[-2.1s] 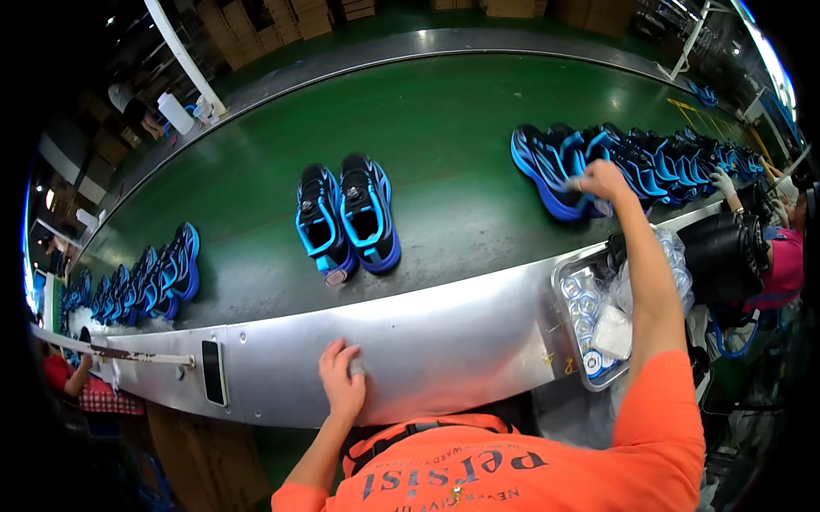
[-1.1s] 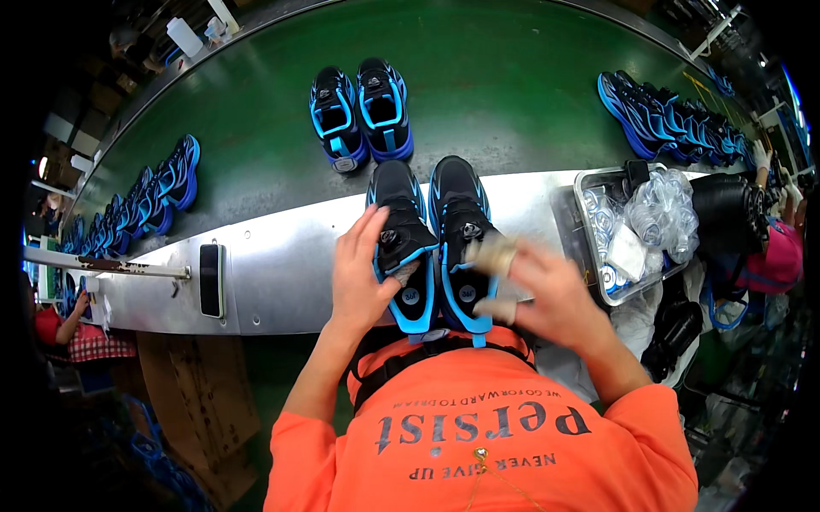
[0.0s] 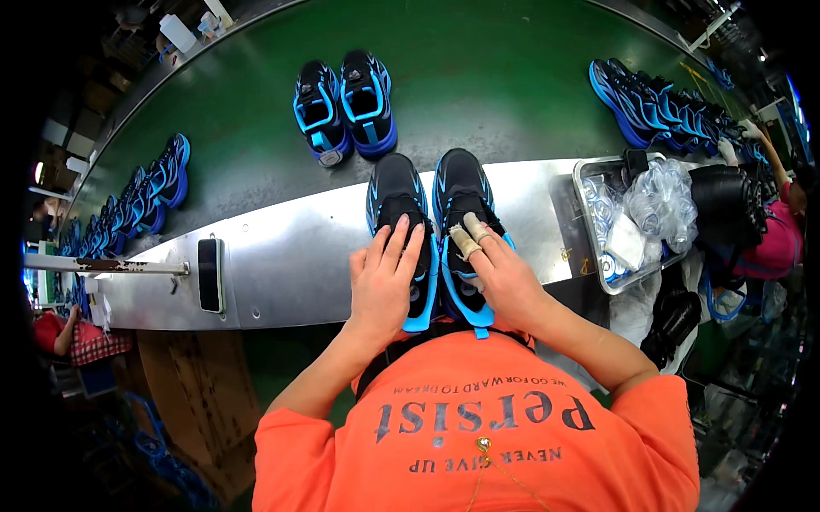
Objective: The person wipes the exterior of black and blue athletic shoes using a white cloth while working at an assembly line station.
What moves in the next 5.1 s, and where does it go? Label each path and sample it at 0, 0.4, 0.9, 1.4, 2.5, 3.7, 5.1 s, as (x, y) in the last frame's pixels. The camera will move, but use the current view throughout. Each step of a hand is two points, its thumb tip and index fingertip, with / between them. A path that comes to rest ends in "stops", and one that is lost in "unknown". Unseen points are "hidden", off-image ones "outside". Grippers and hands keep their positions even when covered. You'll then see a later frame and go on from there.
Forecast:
black and blue athletic shoe: (400, 237) (405, 232) (406, 231) (410, 237) (416, 230) stops
black and blue athletic shoe: (466, 234) (473, 233) (476, 233) (484, 232) (492, 229) (501, 224) (511, 224)
left hand: (397, 270)/(418, 226) (401, 266)/(415, 237) (413, 275)/(429, 258) (422, 259)/(435, 228) (502, 278)/(508, 273) (510, 267)/(518, 263) (516, 244)/(516, 225)
right hand: (474, 273)/(458, 236) (489, 271)/(471, 239) (487, 258)/(476, 237) (497, 257)/(488, 232) (507, 255)/(496, 230) (514, 249)/(506, 228) (525, 261)/(518, 205)

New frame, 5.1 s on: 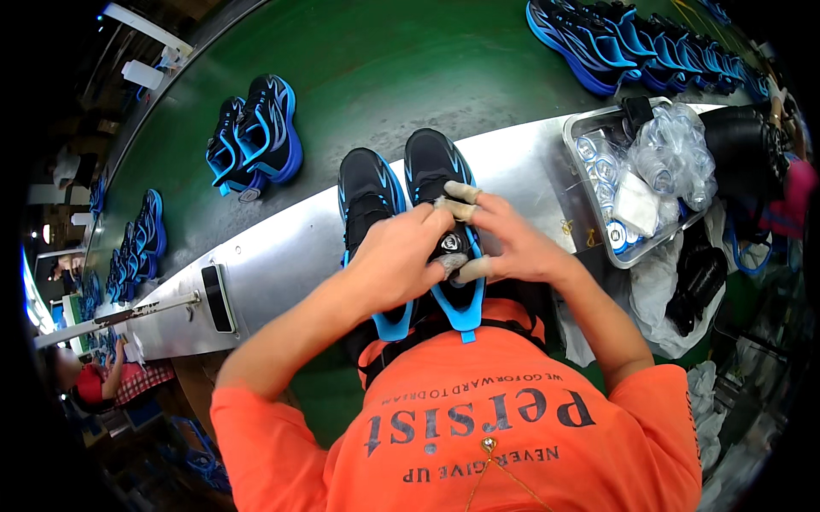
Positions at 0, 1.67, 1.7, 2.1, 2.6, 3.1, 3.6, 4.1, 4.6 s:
black and blue athletic shoe: (373, 224) (399, 229) (399, 230) (399, 229) (400, 227) (399, 226) (406, 224) (414, 219) (420, 210)
black and blue athletic shoe: (447, 228) (454, 219) (454, 220) (455, 217) (460, 213) (468, 213) (468, 213) (468, 213) (481, 205)
left hand: (447, 257)/(442, 235) (396, 267)/(397, 229) (394, 265)/(396, 225) (397, 257)/(391, 221) (404, 257)/(399, 221) (389, 289)/(399, 279) (417, 266)/(426, 257) (427, 275)/(439, 265) (495, 274)/(487, 257)
right hand: (466, 273)/(449, 205) (449, 201)/(434, 191) (449, 201)/(435, 190) (445, 195)/(431, 189) (445, 193)/(429, 187) (434, 182)/(418, 174) (403, 191)/(390, 183) (434, 231)/(409, 218) (468, 209)/(451, 194)

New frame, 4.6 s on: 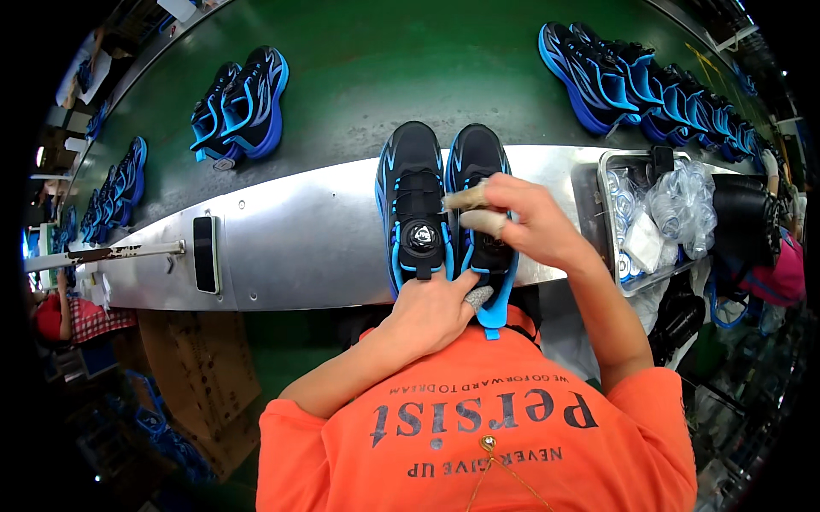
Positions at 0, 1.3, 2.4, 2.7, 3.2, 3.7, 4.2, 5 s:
black and blue athletic shoe: (414, 211) (310, 77) stops
black and blue athletic shoe: (482, 220) (369, 76) stops
black and blue athletic shoe: (575, 79) (524, 76) (382, 185) stops
black and blue athletic shoe: (609, 78) (582, 108) (497, 224) (509, 220) (523, 218) (529, 218) (531, 221) (541, 216)
left hand: (481, 298)/(475, 276) (392, 233)/(398, 217) (430, 226)/(434, 217) (483, 253)/(477, 261) (491, 258)/(507, 253) (517, 260)/(523, 258) (520, 255)/(524, 251) (541, 260)/(547, 258)
right hand: (470, 225)/(455, 204) (542, 108)/(561, 97) (511, 242)/(480, 231) (509, 248)/(481, 222) (511, 246)/(487, 201) (526, 248)/(518, 216) (539, 203)/(525, 183) (540, 248)/(535, 222)

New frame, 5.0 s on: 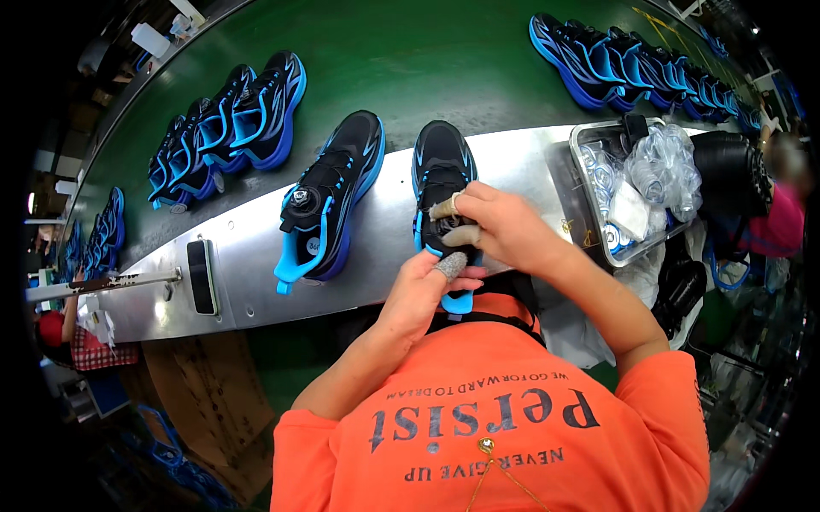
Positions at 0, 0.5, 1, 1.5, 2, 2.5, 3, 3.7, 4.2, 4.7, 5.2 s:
black and blue athletic shoe: (331, 198) (331, 198) (331, 198) (331, 198) (352, 193) (368, 176) (396, 204) (403, 217) (403, 200) (404, 218) (402, 221)
black and blue athletic shoe: (447, 211) (448, 213) (451, 212) (452, 212) (419, 201) (444, 173) (471, 207) stops
left hand: (460, 258)/(472, 254) (461, 255)/(473, 252) (463, 251)/(478, 248) (456, 254)/(470, 252) (388, 242)/(373, 201) (413, 207)/(397, 164) (380, 201)/(377, 178) (385, 214)/(386, 176) (363, 226)/(368, 220) (398, 202)/(385, 175) (400, 210)/(399, 177)
right hand: (452, 245)/(442, 218) (462, 235)/(448, 203) (455, 236)/(453, 212) (470, 230)/(467, 199) (437, 219)/(440, 199) (475, 178)/(473, 180) (419, 135)/(412, 114) (390, 138)/(384, 113) (321, 188)/(312, 165) (382, 119)/(383, 105) (375, 139)/(380, 128)

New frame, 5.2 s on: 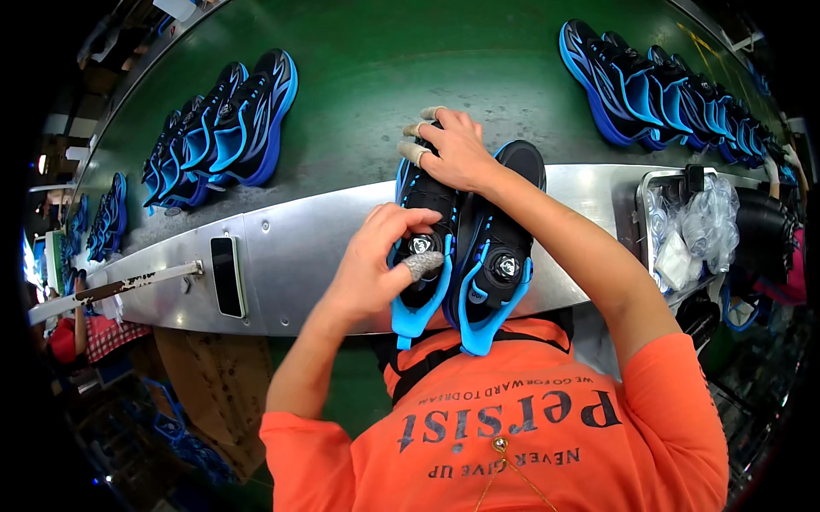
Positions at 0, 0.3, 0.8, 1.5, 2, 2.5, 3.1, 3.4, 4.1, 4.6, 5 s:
black and blue athletic shoe: (425, 230) (427, 230) (430, 227) (439, 227) (445, 227) (452, 218) (466, 220) (467, 222) (484, 222) (479, 166) (335, 59)
black and blue athletic shoe: (497, 246) (497, 246) (497, 246) (497, 246) (497, 246) (497, 246) (497, 246) (497, 246) (497, 246) (513, 221) (392, 70)
left hand: (431, 264)/(432, 220) (388, 275)/(402, 245) (424, 262)/(435, 259) (427, 268)/(442, 261) (433, 268)/(450, 260) (448, 247)/(435, 224) (426, 264)/(426, 261) (455, 276)/(468, 259) (500, 306)/(495, 263) (476, 242)/(495, 199) (489, 55)/(492, 36)
right hand: (403, 152)/(409, 134) (414, 149)/(413, 133) (415, 147)/(409, 136) (448, 252)/(418, 239) (460, 261)/(423, 231) (461, 270)/(443, 202) (472, 259)/(446, 224) (472, 258)/(450, 226) (577, 185)/(564, 168) (589, 231)/(578, 203) (653, 142)/(658, 117)

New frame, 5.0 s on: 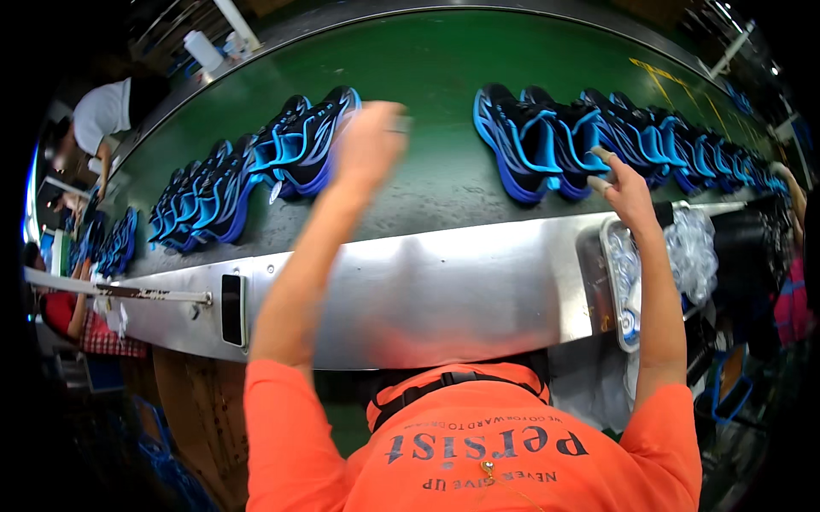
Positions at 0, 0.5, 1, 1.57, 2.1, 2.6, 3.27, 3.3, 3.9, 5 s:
black and blue athletic shoe: (512, 143) (469, 227) (429, 293) (435, 291) (437, 290) (439, 288) (445, 289) stops
black and blue athletic shoe: (562, 143) (534, 232) (493, 295) (495, 288) (501, 286) (506, 288) (514, 288) (515, 288) (520, 285) (530, 281)
left hand: (393, 129)/(396, 110) (468, 281)/(465, 270) (428, 314)/(411, 278) (426, 331)/(451, 313) (435, 327)/(463, 300) (456, 346)/(471, 313) (450, 325)/(472, 295) (451, 325)/(475, 296) (512, 345)/(517, 333) (534, 325)/(542, 315)
right hand: (591, 184)/(596, 155) (535, 294)/(543, 279) (516, 305)/(502, 262) (507, 318)/(493, 282) (518, 315)/(504, 282) (501, 342)/(502, 298) (517, 311)/(522, 291) (521, 307)/(523, 287) (533, 297)/(525, 277) (540, 308)/(532, 286)

